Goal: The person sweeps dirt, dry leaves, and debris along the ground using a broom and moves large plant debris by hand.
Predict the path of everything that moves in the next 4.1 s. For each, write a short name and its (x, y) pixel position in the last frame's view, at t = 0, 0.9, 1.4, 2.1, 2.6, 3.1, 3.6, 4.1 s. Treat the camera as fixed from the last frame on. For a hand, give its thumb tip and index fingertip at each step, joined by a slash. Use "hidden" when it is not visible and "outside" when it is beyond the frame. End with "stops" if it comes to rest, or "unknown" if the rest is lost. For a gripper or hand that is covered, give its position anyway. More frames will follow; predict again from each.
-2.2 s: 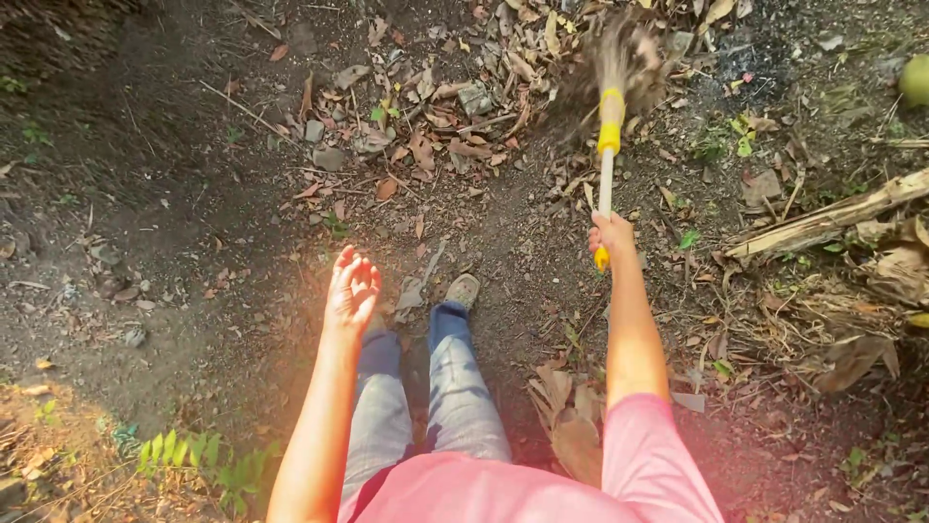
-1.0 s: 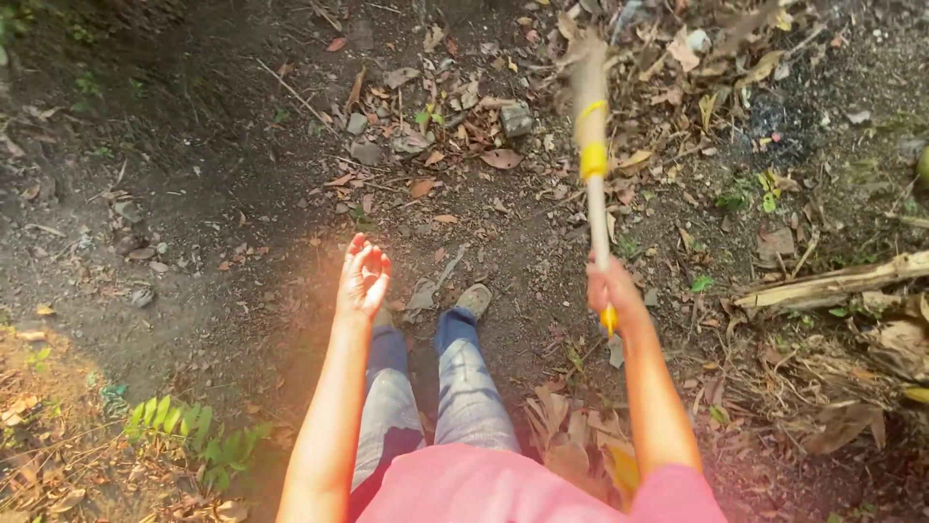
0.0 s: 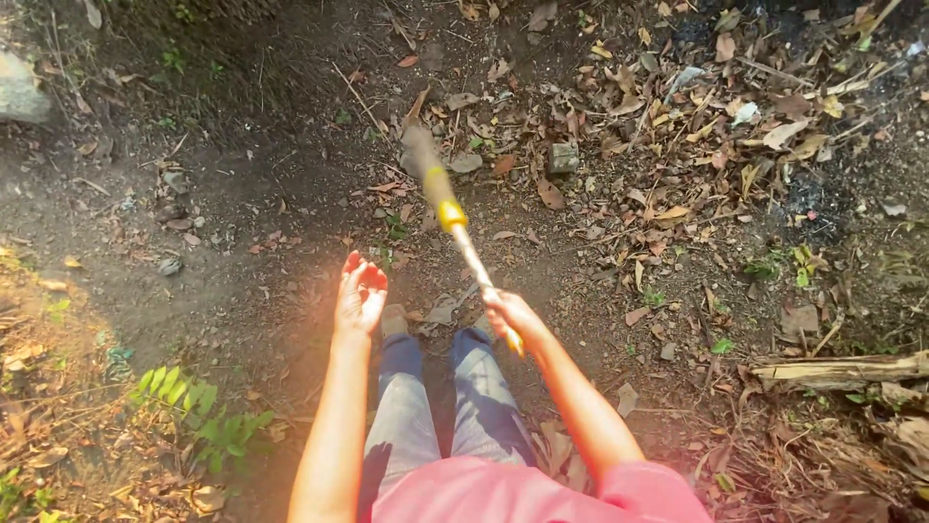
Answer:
short broom with yellow and white handle: (451, 215) (387, 178) (410, 212) (540, 292) (602, 303) (609, 321) (720, 360) (716, 262)
left hand: (361, 266)/(351, 255) (277, 235)/(271, 222) (321, 252)/(318, 238) (344, 284)/(339, 269) (389, 287)/(380, 271) (489, 289)/(479, 270) (558, 264)/(550, 244) (606, 165)/(598, 141)
right hand: (487, 296)/(486, 293) (424, 212)/(421, 218) (418, 300)/(425, 294) (490, 377)/(508, 361) (605, 351)/(608, 354) (635, 370)/(631, 374) (667, 422)/(668, 415) (661, 281)/(660, 285)

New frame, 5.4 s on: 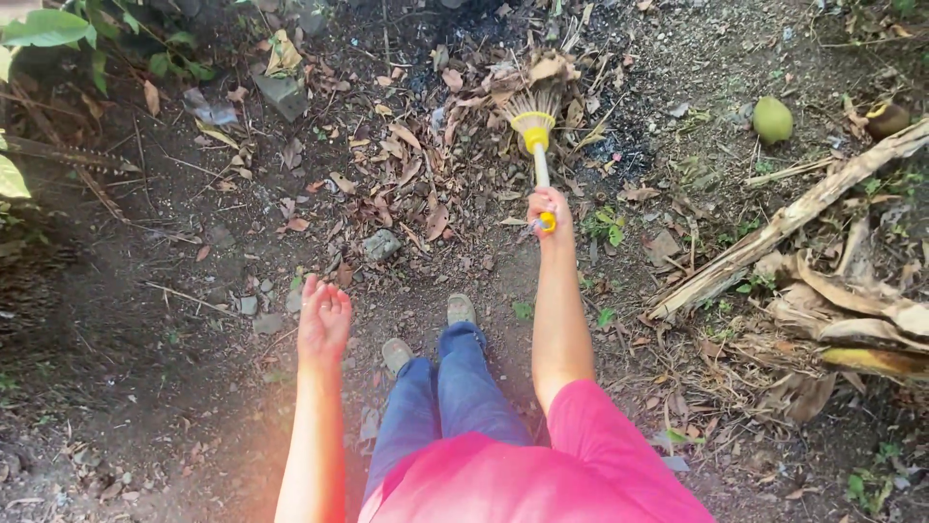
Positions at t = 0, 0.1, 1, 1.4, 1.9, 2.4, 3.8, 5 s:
short broom with yellow and white handle: (536, 138) (548, 131) (430, 254) (506, 162) (496, 163) (340, 270) (498, 145) (263, 197)
left hand: (322, 288)/(310, 275) (318, 288)/(305, 275) (320, 279)/(310, 270) (290, 297)/(279, 289) (293, 285)/(284, 278) (226, 360)/(216, 360) (264, 265)/(255, 257) (166, 277)/(159, 274)
right hand: (540, 183)/(547, 193) (549, 177)/(554, 185) (473, 288)/(481, 293) (527, 207)/(530, 212) (518, 256)/(524, 249) (370, 282)/(375, 284) (503, 228)/(507, 227) (304, 266)/(306, 262)

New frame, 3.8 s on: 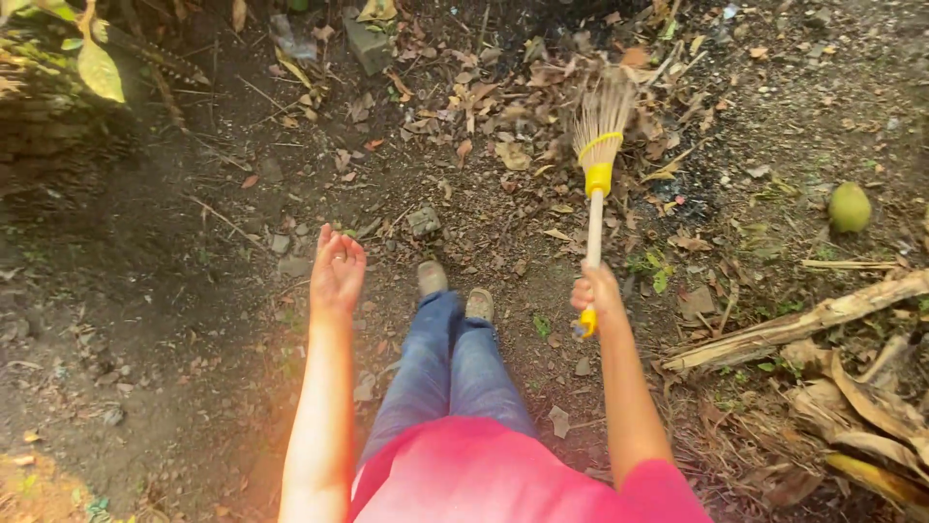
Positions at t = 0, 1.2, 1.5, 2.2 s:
short broom with yellow and white handle: (598, 179) (343, 163) (270, 114) (268, 101)
left hand: (333, 238)/(323, 225) (229, 219)/(221, 212) (188, 236)/(177, 230) (152, 268)/(141, 265)
right hand: (577, 265)/(579, 263) (365, 245)/(367, 240) (292, 159)/(297, 166) (248, 155)/(251, 159)

